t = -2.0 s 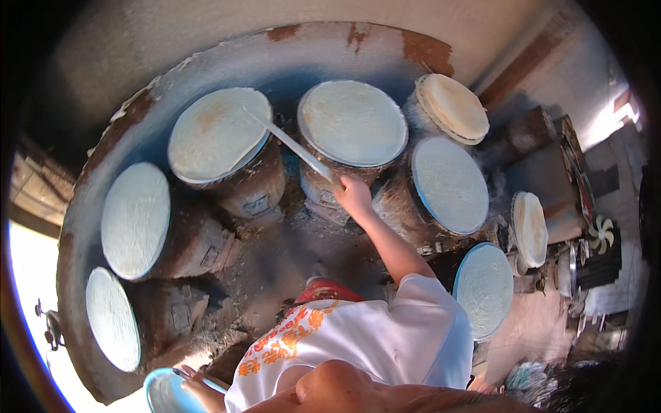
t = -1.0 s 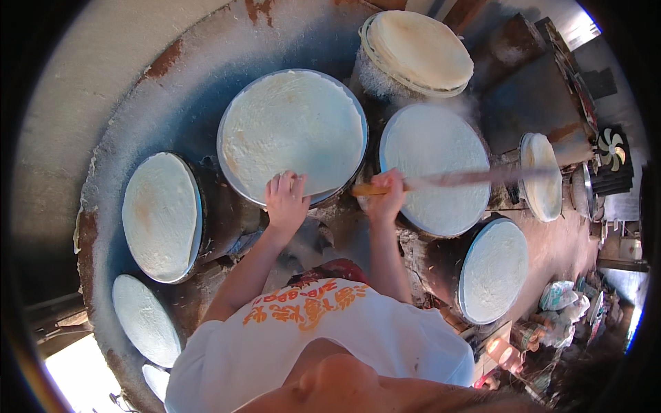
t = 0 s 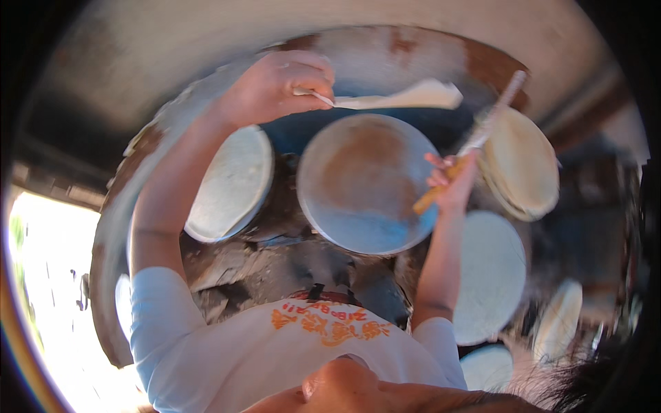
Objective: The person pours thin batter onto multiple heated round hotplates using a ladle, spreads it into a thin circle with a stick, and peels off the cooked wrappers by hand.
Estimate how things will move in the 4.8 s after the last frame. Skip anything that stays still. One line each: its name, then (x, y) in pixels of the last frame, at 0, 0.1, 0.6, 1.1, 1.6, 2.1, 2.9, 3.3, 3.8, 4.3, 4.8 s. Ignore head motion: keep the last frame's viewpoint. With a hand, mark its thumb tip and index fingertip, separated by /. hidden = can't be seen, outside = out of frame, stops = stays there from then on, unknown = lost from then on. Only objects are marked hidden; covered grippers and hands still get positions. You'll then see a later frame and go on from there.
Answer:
long flat spreading stick with wooden handle: (477, 139) (445, 115) (254, 113) (258, 105) (261, 65) (542, 213) (575, 199) (396, 203) (181, 355) (185, 374) (202, 381)
metal ladle: hidden hidden hidden hidden hidden hidden hidden hidden (203, 370) (201, 385) (203, 377)
thin round wrapper: (387, 99) (331, 112) (229, 179) (219, 172) (201, 90) (477, 113) (529, 168) stops
thin round wrapper: (231, 184) (231, 184) (231, 184) (214, 153) (195, 112) (435, 182) hidden hidden hidden hidden hidden
left hand: (316, 98)/(309, 88) (232, 120)/(229, 111) (214, 240)/(212, 228) (221, 221)/(219, 217) (143, 118)/(137, 109) (461, 90)/(453, 84) (412, 196)/(417, 183) (247, 352)/(233, 348) (204, 362)/(205, 362) (203, 387)/(199, 383) (202, 375)/(202, 376)
right hand: (467, 150)/(451, 164) (425, 127)/(421, 144) (269, 149)/(275, 145) (273, 138)/(287, 139) (257, 85)/(258, 95) (479, 231)/(495, 245) (550, 208)/(548, 215) (384, 250)/(392, 265) (198, 350)/(192, 347) (187, 370)/(188, 367) (207, 382)/(205, 377)

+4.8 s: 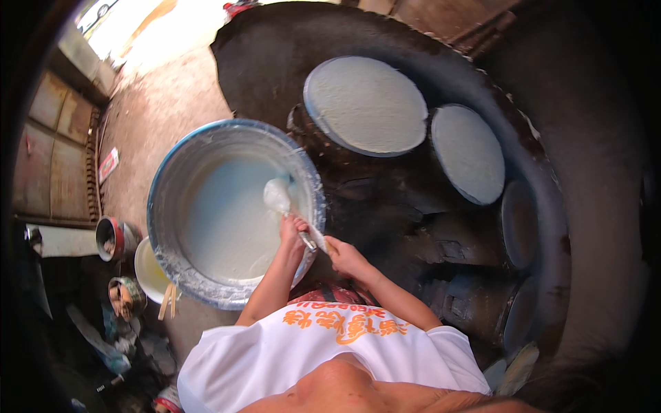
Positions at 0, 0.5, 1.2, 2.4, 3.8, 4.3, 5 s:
long flat spreading stick with wooden handle: (313, 231) (326, 200) (407, 232) (516, 274) (529, 245) (536, 246) (526, 218)
metal ladle: (290, 215) (192, 124) (409, 179) (530, 239) (534, 208) (538, 225) (536, 216)
left hand: (292, 212)/(291, 214) (202, 143)/(206, 203) (396, 182)/(382, 197) (525, 242)/(531, 236) (530, 206)/(527, 210) (532, 231)/(536, 228) (534, 232)/(531, 213)
right hand: (330, 248)/(325, 236) (366, 236)/(340, 198) (407, 272)/(403, 251) (503, 274)/(507, 276) (514, 257)/(521, 253) (529, 261)/(531, 253) (526, 245)/(526, 236)

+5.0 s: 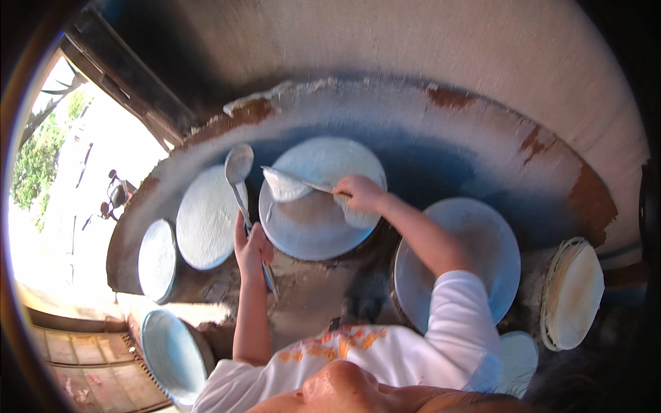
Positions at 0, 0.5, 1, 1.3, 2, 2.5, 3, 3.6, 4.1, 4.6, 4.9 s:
long flat spreading stick with wooden handle: (308, 183) (332, 198) (336, 200) (336, 221) (296, 248) (331, 256) (359, 246) (368, 227) (312, 236) (343, 225) (392, 272)
metal ladle: (244, 210) (241, 227) (275, 253) (290, 260) (172, 242) (190, 244) (254, 219) (283, 203) (296, 240) (258, 190) (339, 256)
left hand: (257, 227)/(243, 211) (254, 244)/(240, 227) (283, 274)/(272, 253) (290, 291)/(283, 265) (176, 266)/(178, 240) (194, 267)/(195, 239) (258, 243)/(261, 211) (282, 201)/(272, 208) (295, 233)/(288, 238) (251, 188)/(242, 196) (320, 260)/(330, 257)
right hand: (357, 196)/(345, 189) (386, 196)/(369, 190) (384, 212)/(371, 204) (387, 242)/(377, 237) (285, 262)/(295, 259) (326, 282)/(333, 274) (358, 286)/(364, 275) (369, 261)/(372, 252) (311, 272)/(316, 266) (333, 267)/(340, 257) (361, 351)/(377, 342)

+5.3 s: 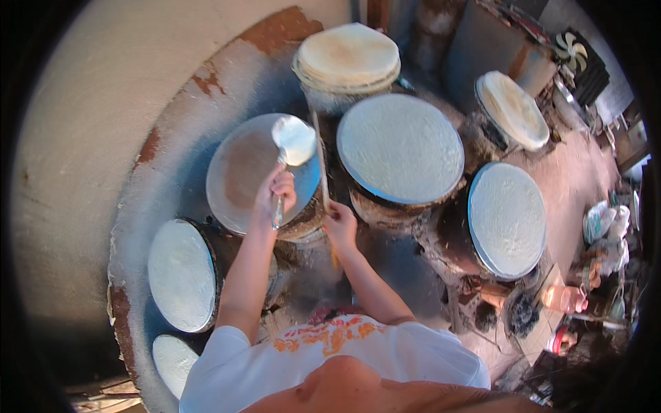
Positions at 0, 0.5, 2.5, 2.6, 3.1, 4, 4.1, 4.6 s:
long flat spreading stick with wooden handle: (323, 181) (308, 150) (253, 178) (254, 177) (265, 154) (254, 235) (269, 238) (289, 247)
metal ladle: (282, 163) (246, 150) (210, 209) (209, 208) (241, 228) (166, 316) (162, 324) (170, 326)
left hand: (278, 165)/(275, 170) (260, 154)/(251, 141) (227, 232)/(209, 233) (228, 234)/(209, 234) (254, 250)/(235, 246) (190, 307)/(171, 284) (190, 316)/(171, 292) (198, 317)/(178, 294)
right hand: (322, 214)/(326, 200) (324, 194)/(320, 177) (290, 164)/(277, 168) (295, 162)/(282, 166) (325, 147)/(314, 148) (258, 252)/(259, 245) (276, 256)/(277, 248) (302, 263)/(299, 254)

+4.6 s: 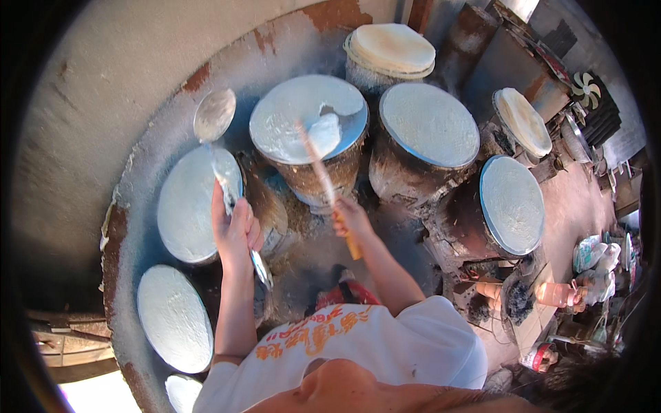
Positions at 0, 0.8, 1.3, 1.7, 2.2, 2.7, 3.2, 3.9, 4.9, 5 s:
long flat spreading stick with wooden handle: (325, 184) (349, 118) (369, 123) (354, 156) (324, 156) (278, 318) (240, 368) (187, 354) (150, 343) (144, 326)
metal ladle: (224, 184) (309, 105) (306, 107) (316, 134) (308, 120) outside outside stops
thin round wrapper: (183, 394) (183, 394) (183, 394) (183, 394) (183, 394) (183, 394) (183, 394) outside outside outside
left hand: (244, 200)/(224, 178) (325, 118)/(306, 103) (308, 108)/(308, 106) (322, 131)/(321, 139) (303, 131)/(303, 141) outside outside outside outside outside
right hand: (335, 200)/(332, 194) (367, 140)/(363, 131) (385, 144)/(381, 134) (369, 175)/(365, 167) (360, 165)/(354, 159) (334, 308)/(320, 300) (275, 357)/(265, 350) (212, 359)/(208, 351) (189, 370)/(189, 356) (196, 362)/(179, 340)

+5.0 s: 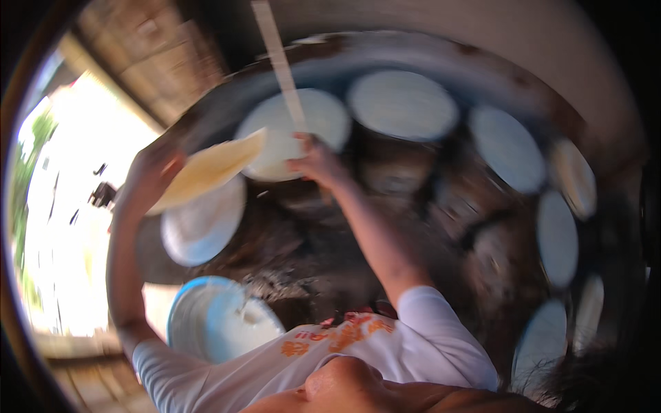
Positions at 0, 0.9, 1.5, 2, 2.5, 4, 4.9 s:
long flat spreading stick with wooden handle: (291, 98) (567, 373) (537, 406) outside (568, 359) (375, 191) (237, 310)
metal ladle: (247, 303) hidden hidden hidden hidden (249, 302) (243, 333)
thin round wrapper: (209, 170) (581, 339) (562, 347) (596, 370) (621, 191) (585, 162) hidden
thin round wrapper: (541, 348) (541, 348) (577, 361) (586, 364) hidden hidden hidden
left hand: (178, 165)/(178, 160) (544, 325)/(547, 324) (526, 335)/(530, 337) (592, 328)/(593, 325) (603, 141)/(603, 139) (253, 311)/(243, 314) (244, 330)/(236, 328)
right hand: (288, 163)/(294, 139) (541, 377)/(545, 377) (513, 393)/(520, 389) outside (547, 351)/(552, 352) (412, 239)/(416, 245) (247, 297)/(248, 295)

